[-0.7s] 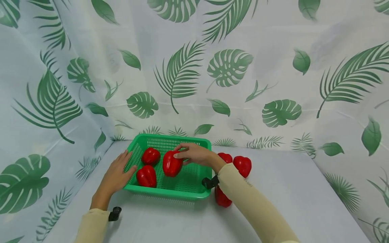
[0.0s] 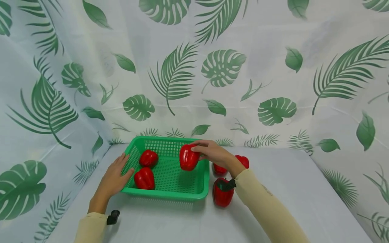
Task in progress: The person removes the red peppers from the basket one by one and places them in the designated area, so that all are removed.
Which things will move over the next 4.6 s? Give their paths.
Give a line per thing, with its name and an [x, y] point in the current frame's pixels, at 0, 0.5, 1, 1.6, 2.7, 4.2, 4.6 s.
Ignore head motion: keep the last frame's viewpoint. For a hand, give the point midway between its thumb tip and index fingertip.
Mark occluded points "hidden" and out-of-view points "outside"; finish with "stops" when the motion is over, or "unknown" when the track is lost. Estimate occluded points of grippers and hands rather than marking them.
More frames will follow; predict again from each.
red bell pepper: [189, 157] [204, 157] [219, 161] [238, 170] [246, 190] [244, 191] [243, 190]
right hand: [197, 148] [213, 147] [228, 150] [247, 158] [254, 178] [251, 177] [256, 166]

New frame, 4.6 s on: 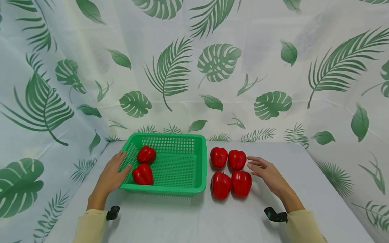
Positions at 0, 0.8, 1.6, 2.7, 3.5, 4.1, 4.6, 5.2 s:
right hand: [253, 161] [238, 142] [213, 134] [178, 127] [160, 134] [156, 144] [154, 149] [154, 151]

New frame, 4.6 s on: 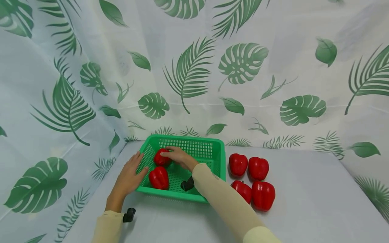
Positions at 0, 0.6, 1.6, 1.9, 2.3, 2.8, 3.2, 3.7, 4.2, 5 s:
red bell pepper: [162, 158] [163, 158] [169, 153] [171, 151] [175, 147] [186, 145] [200, 144] [218, 144] [234, 146] [260, 149]
right hand: [170, 151] [171, 154] [178, 147] [179, 144] [184, 141] [196, 138] [210, 137] [228, 137] [244, 139] [271, 142]

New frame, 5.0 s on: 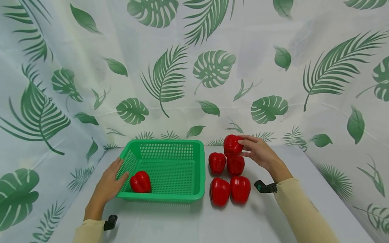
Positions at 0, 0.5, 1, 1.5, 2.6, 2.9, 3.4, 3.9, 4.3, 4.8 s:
red bell pepper: [233, 146] [250, 152] [257, 159] [257, 163] [253, 168] stops
right hand: [244, 139] [261, 144] [269, 151] [268, 156] [266, 156] [271, 146] [268, 138] [246, 135] [228, 133] [205, 132]

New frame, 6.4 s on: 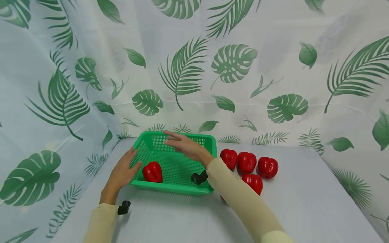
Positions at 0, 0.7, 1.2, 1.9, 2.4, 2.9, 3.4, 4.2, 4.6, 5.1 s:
red bell pepper: [153, 172] [153, 172] [153, 172] [152, 173] [154, 171] [160, 164] [169, 157] [183, 150] [197, 146] [214, 147]
right hand: [171, 137] [159, 155] [157, 165] [157, 167] [161, 164] [167, 157] [176, 150] [192, 142] [207, 139] [225, 140]

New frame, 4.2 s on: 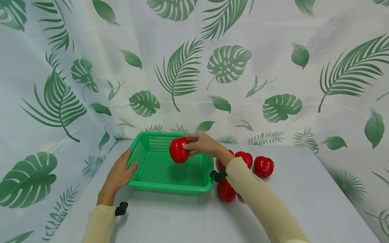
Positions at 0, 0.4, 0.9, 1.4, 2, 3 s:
red bell pepper: [179, 150] [193, 146] [210, 147] [235, 152] [262, 163] [273, 185]
right hand: [189, 143] [203, 139] [221, 140] [246, 146] [273, 156] [282, 179]

